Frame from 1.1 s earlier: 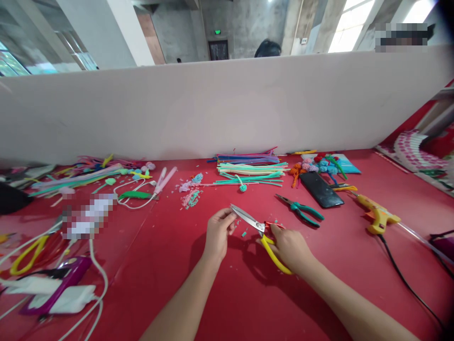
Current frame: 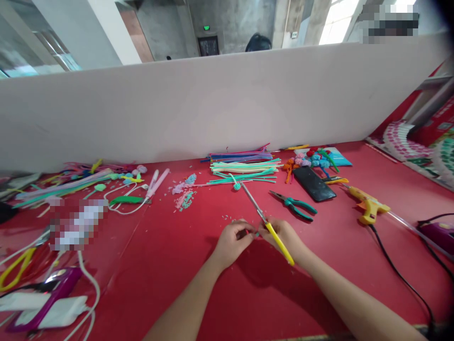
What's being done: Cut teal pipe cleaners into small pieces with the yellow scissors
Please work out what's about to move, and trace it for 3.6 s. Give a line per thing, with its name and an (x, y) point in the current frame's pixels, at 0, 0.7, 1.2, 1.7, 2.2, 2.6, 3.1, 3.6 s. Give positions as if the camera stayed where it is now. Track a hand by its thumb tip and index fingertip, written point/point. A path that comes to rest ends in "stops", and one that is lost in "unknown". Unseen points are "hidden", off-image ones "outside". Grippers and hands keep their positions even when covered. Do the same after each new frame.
yellow-handled scissors: (267, 223) (269, 221) (274, 218) (272, 218) (263, 227) (262, 230) (258, 232) (258, 233)
short teal pipe cleaner piece: (239, 233) (239, 233) (239, 233) (246, 234) (253, 236) (253, 236) (227, 213) (226, 212)
left hand: (255, 237)/(258, 236) (241, 224)/(244, 228) (224, 219)/(226, 211) (235, 235)/(237, 236) (251, 239)/(254, 239) (253, 238)/(255, 239) (231, 216)/(232, 217) (230, 215)/(230, 218)
right hand: (263, 235)/(265, 236) (265, 231)/(266, 233) (278, 224)/(280, 227) (275, 222)/(278, 224) (261, 236)/(263, 238) (260, 236)/(263, 237) (256, 238)/(267, 236) (257, 238)/(268, 235)

